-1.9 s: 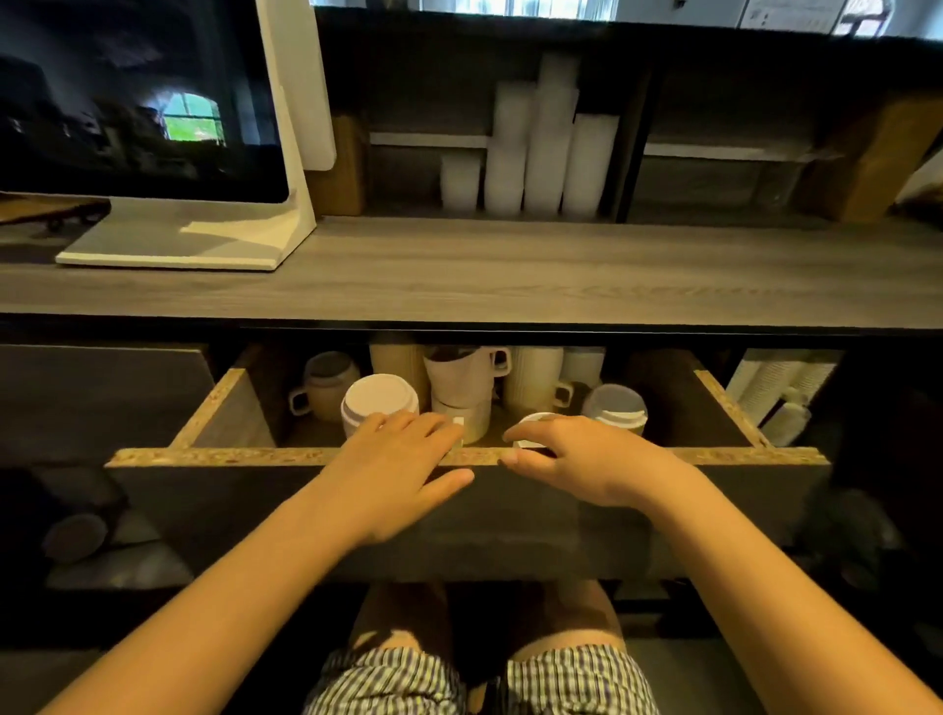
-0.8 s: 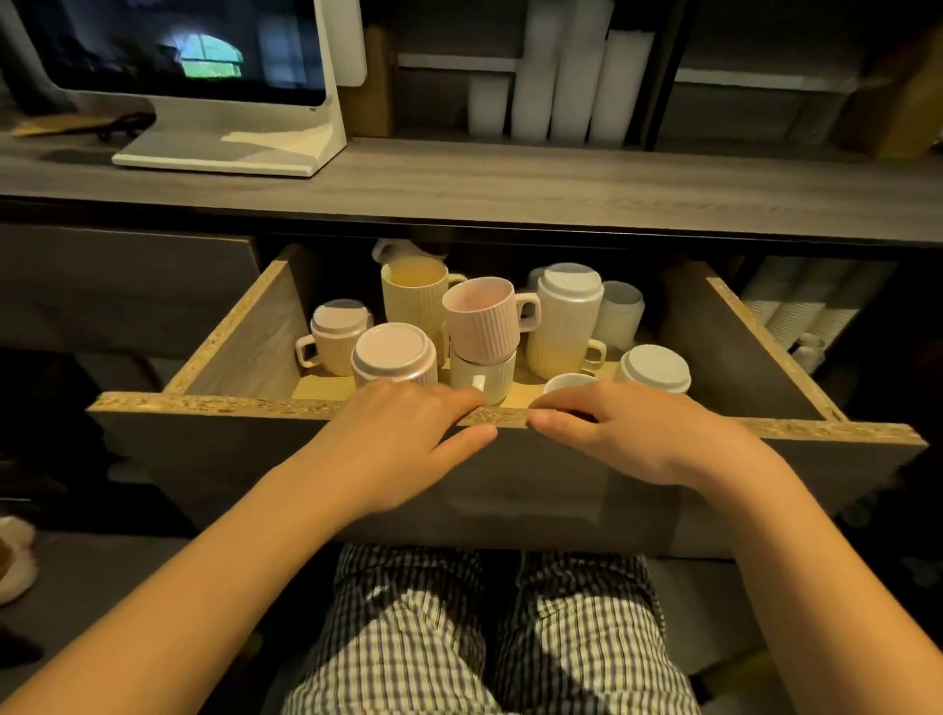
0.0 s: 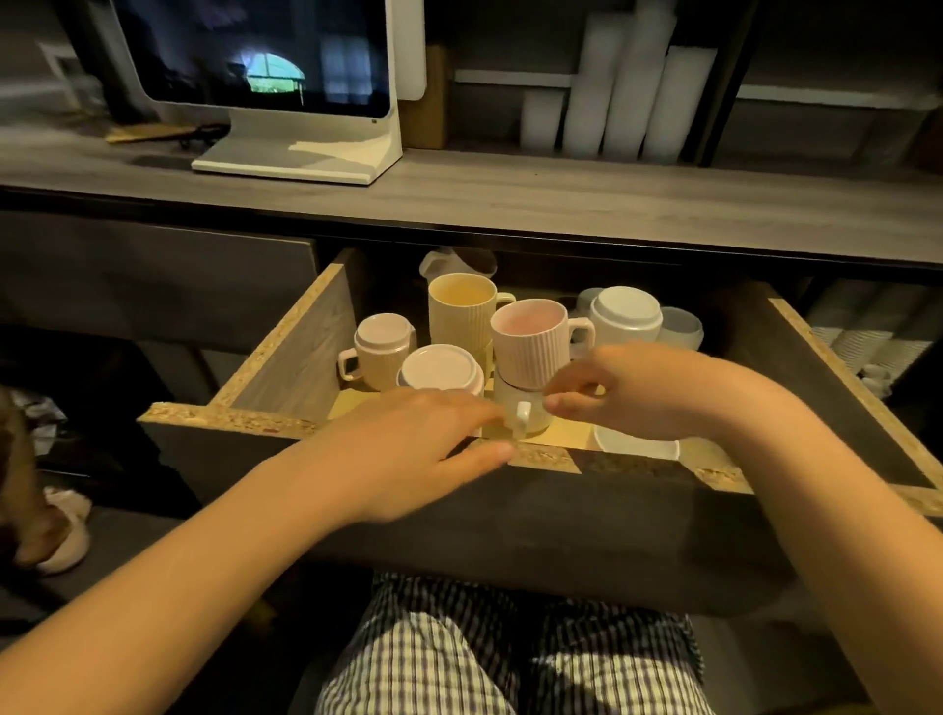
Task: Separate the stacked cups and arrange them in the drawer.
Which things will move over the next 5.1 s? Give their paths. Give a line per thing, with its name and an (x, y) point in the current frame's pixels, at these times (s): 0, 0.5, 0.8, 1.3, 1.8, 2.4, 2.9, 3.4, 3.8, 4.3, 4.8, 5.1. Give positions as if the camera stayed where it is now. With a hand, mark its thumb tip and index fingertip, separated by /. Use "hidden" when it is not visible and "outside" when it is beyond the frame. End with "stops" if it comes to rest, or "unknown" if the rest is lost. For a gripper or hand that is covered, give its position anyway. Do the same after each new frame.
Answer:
pink ribbed mug: (441, 377) (441, 377) (421, 373) (420, 368) (431, 309) (449, 252) (401, 271) (344, 369) (330, 402) (322, 388) stops
left hand: (521, 440)/(530, 405) (402, 378)/(406, 325) (412, 385)/(417, 345) (413, 389)/(426, 373) (411, 384)/(432, 329) (437, 314)/(456, 267) (420, 344)/(436, 267) (343, 411)/(376, 352) (328, 442)/(360, 390) (362, 406)/(393, 364) (400, 422)/(428, 374) (393, 428)/(427, 376)
right hand: (531, 399)/(528, 392) (445, 377)/(425, 323) (421, 385)/(404, 342) (429, 420)/(403, 343) (451, 373)/(422, 288) (496, 320)/(462, 264) (407, 296)/(400, 284) (365, 357)/(369, 361) (356, 393)/(365, 393) (403, 375)/(398, 362) (414, 438)/(419, 392) (420, 456)/(417, 398)

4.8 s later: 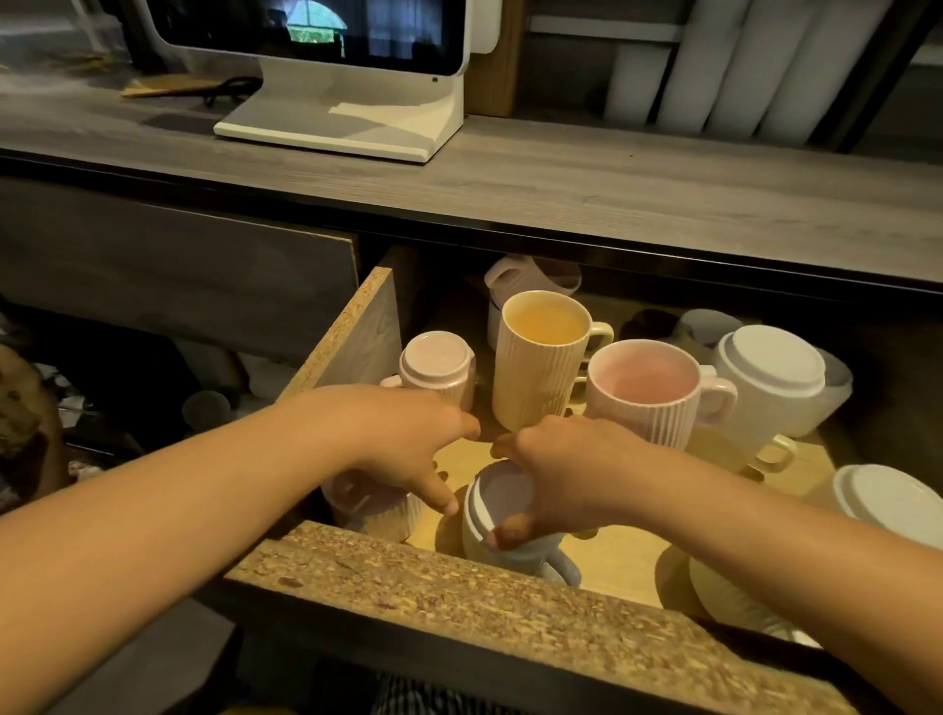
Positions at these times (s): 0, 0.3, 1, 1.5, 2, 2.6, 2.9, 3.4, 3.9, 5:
white ribbed mug: (510, 519) (504, 520) (562, 346) (508, 344) (536, 389) (513, 439) (503, 483) (489, 510) (503, 514) (503, 514)
pink ribbed mug: (644, 392) (644, 392) (644, 392) (644, 392) (644, 392) (644, 392) (644, 392) (644, 392) (644, 392) (695, 374)
left hand: (463, 504)/(495, 429) (454, 513)/(495, 432) (529, 426)/(539, 293) (539, 401)/(524, 274) (529, 457)/(553, 318) (496, 487)/(534, 375) (436, 494)/(458, 421) (413, 497)/(431, 444) (425, 486)/(435, 432) (642, 417)/(641, 339)
right hand: (482, 533)/(484, 452) (487, 553)/(480, 460) (609, 367)/(548, 293) (535, 317)/(508, 306) (551, 333)/(545, 358) (485, 476)/(476, 358) (471, 503)/(481, 418) (456, 542)/(469, 449) (497, 426)/(489, 375) (630, 427)/(627, 314)

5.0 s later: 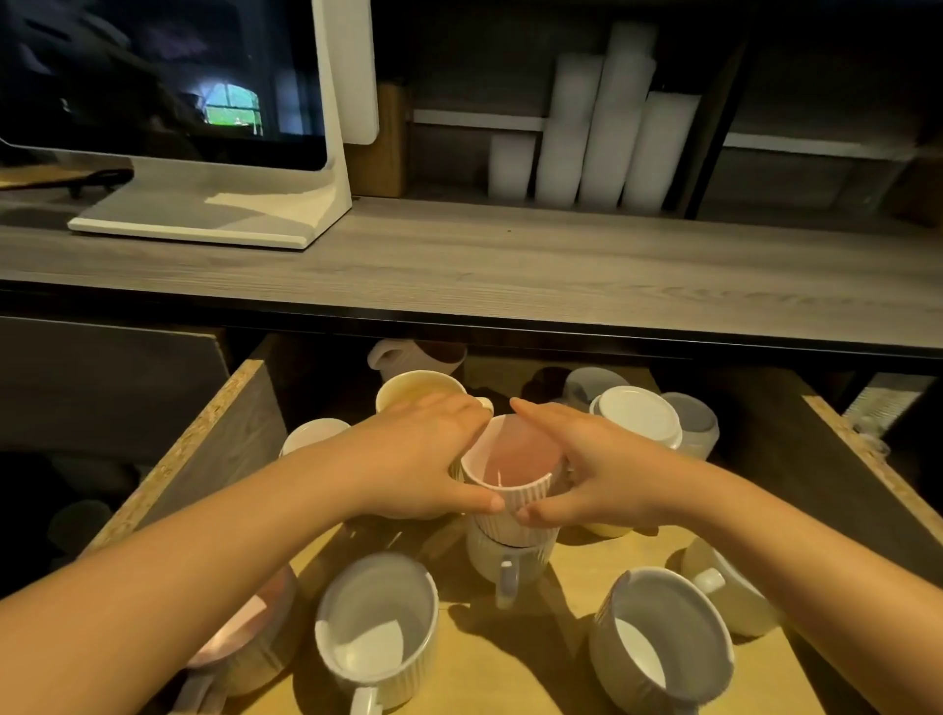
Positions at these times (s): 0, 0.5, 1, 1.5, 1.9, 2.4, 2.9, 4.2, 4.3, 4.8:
white ribbed mug: (377, 628) (377, 628) (377, 628) (377, 628) (380, 637) (378, 636) (376, 637) (399, 657) stops
pink ribbed mug: (513, 472) (537, 450) (551, 434) (579, 539) (547, 625) (527, 637) (526, 637) (532, 660) stops
left hand: (513, 497)/(513, 412) (531, 481)/(533, 379) (553, 493)/(547, 378) (538, 563)/(562, 455) (439, 639)/(468, 545) (425, 670)/(445, 570) (426, 665)/(442, 566) (582, 684)/(577, 584) (573, 682)/(580, 583) (581, 677)/(582, 582)
right hand: (504, 508)/(496, 389) (520, 480)/(526, 365) (553, 470)/(543, 358) (550, 574)/(545, 465) (517, 636)/(545, 549) (495, 650)/(536, 552) (492, 680)/(520, 545) (642, 682)/(586, 567) (637, 674)/(588, 564) (637, 684)/(594, 569)

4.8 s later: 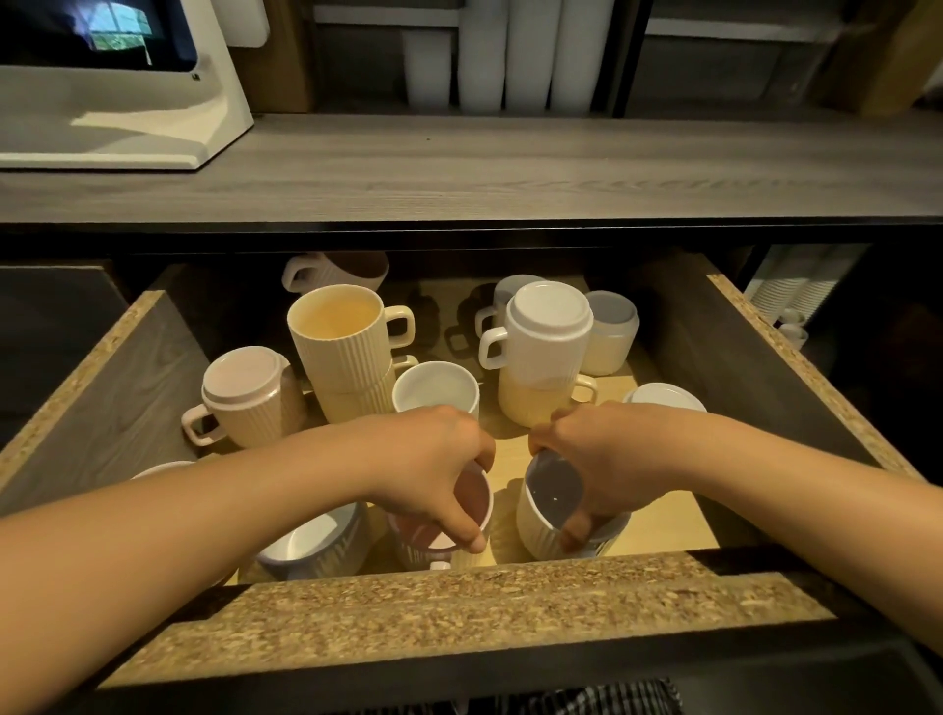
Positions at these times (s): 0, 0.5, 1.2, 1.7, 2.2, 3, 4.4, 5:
white ribbed mug: (666, 402) (666, 402) (674, 434) (692, 363) (715, 295) (679, 338) (712, 498) (710, 499)
left hand: (499, 534)/(504, 462) (500, 531)/(499, 465) (622, 455)/(601, 420) (616, 408)/(619, 325) (642, 379)/(654, 240) (677, 370)/(654, 231) (630, 451)/(617, 420) (528, 364)/(513, 290)
right hand: (547, 533)/(516, 450) (566, 441)/(551, 397) (603, 418)/(657, 425) (649, 374)/(643, 325) (737, 325)/(661, 276) (657, 371)/(624, 262) (677, 475)/(653, 411) (540, 348)/(550, 277)

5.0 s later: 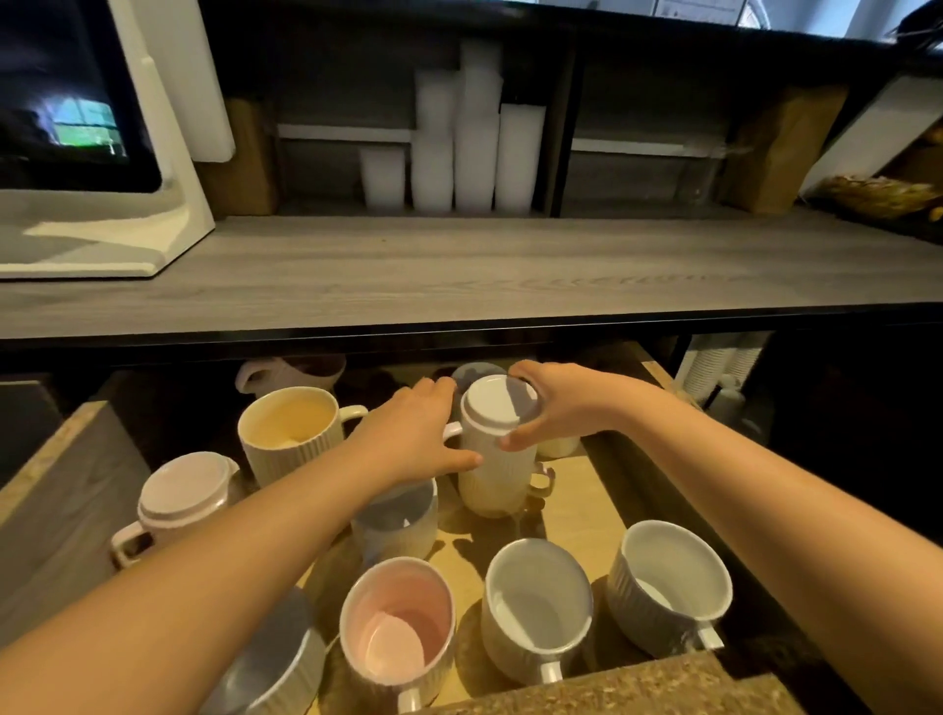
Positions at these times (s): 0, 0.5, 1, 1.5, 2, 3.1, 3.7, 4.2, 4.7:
white ribbed mug: (498, 417) (493, 420) (514, 413) (518, 376) (518, 432) (611, 474) stops
yellow ribbed mug: (498, 485) (498, 485) (498, 485) (498, 485) (498, 485) (504, 481) (503, 470) (512, 381) (502, 412)
left hand: (483, 457)/(466, 383) (486, 474)/(471, 383) (497, 466)/(495, 382) (513, 432)/(486, 339) (518, 435)/(495, 342) (529, 475)/(524, 416) (523, 473)/(523, 406) (509, 409)/(476, 337) (509, 467)/(509, 375)
right hand: (494, 441)/(500, 368) (483, 456)/(488, 361) (507, 443)/(503, 355) (515, 403)/(517, 335) (527, 451)/(492, 343) (567, 475)/(588, 436) (545, 422)/(562, 402) (530, 354)/(499, 362) (491, 416)/(508, 362)

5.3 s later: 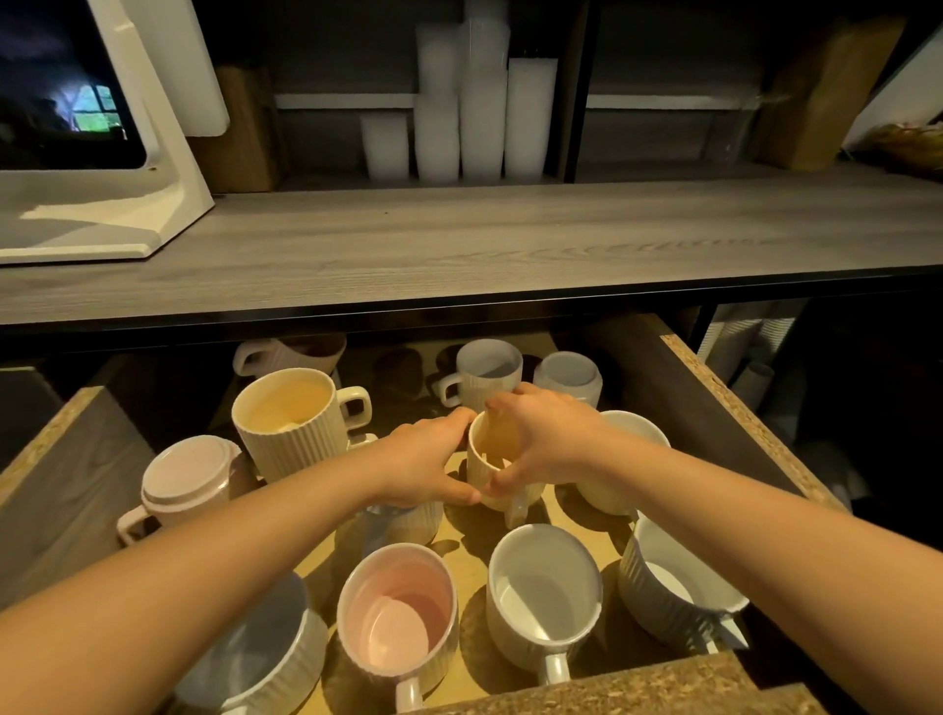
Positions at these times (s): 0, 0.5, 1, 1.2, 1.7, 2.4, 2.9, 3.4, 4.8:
yellow ribbed mug: (504, 460) (499, 483) stops
yellow ribbed mug: (290, 419) (290, 419) (290, 419) (278, 419) (271, 417) (257, 409) (224, 463) (220, 450) (141, 519)
pink ribbed mug: (196, 479) (196, 479) (196, 479) (196, 479) (196, 479) (196, 479) (193, 496) (206, 457) (192, 430)
left hand: (489, 492)/(495, 422) (473, 494)/(484, 431) (364, 440)/(379, 353) (315, 440)/(310, 340) (298, 451)/(275, 376) (296, 453)/(282, 355) (187, 525)/(216, 437) (190, 454)/(217, 392) (103, 549)/(133, 475)
right hand: (481, 482)/(476, 399) (483, 503)/(470, 423) (394, 437)/(392, 379) (333, 434)/(334, 362) (304, 428)/(308, 374) (276, 452)/(254, 339) (233, 478)/(250, 382) (214, 468)/(236, 366) (100, 545)/(160, 453)

